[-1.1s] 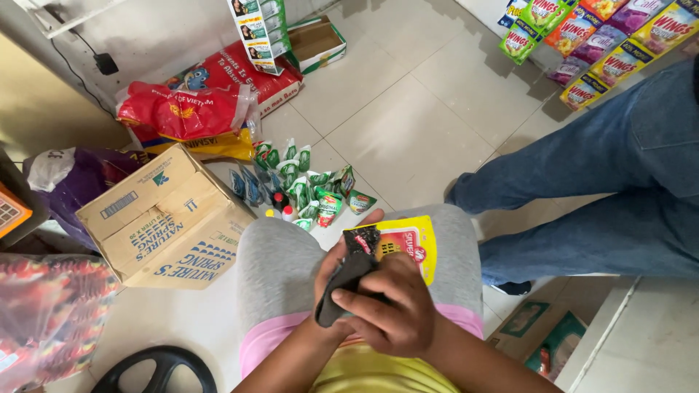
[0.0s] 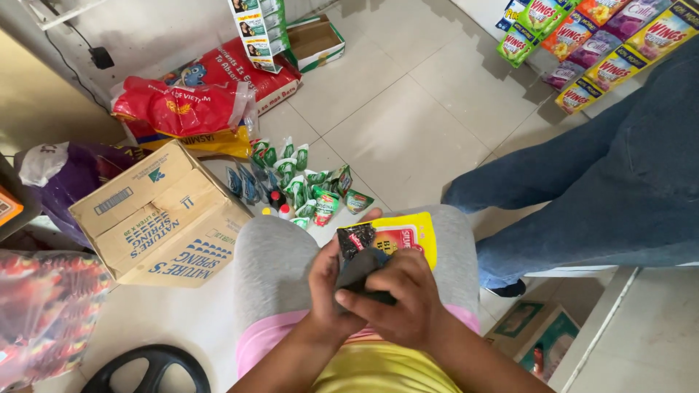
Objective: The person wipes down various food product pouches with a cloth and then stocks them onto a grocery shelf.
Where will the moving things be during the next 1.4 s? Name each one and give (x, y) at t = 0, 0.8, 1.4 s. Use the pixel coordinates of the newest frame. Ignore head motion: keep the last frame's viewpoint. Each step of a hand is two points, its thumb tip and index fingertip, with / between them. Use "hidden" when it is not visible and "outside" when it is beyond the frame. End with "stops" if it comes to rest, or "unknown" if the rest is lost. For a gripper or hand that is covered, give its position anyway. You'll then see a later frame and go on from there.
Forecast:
yellow black bean pouch: (388, 243) (366, 237) (362, 239)
dark gray cloth: (362, 273) (375, 260) (387, 248)
left hand: (331, 235)/(366, 213) (322, 234)/(365, 210) (308, 236)/(363, 207)
right hand: (354, 300)/(352, 296) (370, 284)/(366, 281) (391, 272)/(379, 261)

